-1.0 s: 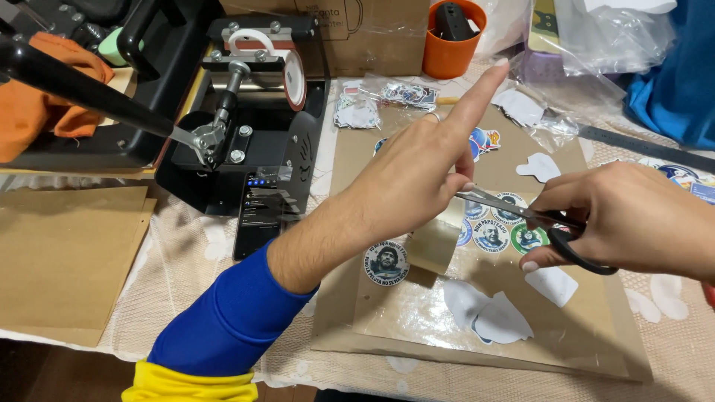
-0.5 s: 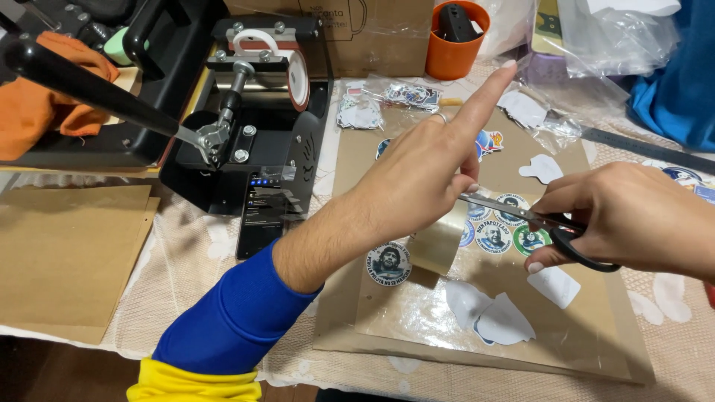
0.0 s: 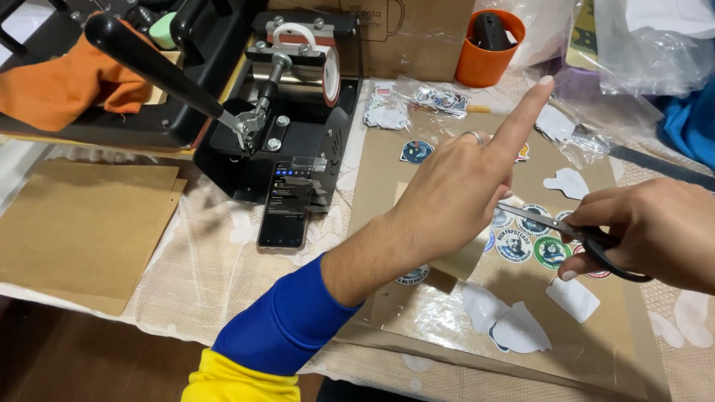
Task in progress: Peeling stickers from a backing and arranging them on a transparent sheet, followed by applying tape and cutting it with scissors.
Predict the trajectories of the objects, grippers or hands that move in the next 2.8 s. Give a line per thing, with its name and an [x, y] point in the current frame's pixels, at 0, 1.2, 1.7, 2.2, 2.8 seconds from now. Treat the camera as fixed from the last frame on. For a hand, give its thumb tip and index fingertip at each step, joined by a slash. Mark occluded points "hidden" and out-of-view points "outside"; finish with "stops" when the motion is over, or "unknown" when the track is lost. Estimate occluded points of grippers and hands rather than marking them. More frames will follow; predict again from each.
left hand: [485, 182]/[541, 89] [323, 146]/[320, 68] [324, 150]/[312, 65] [324, 151]/[315, 57] [465, 218]/[478, 69]
right hand: [560, 271]/[571, 243] [557, 267]/[563, 233] [557, 268]/[567, 238] [558, 270]/[569, 235] [581, 279]/[585, 235]

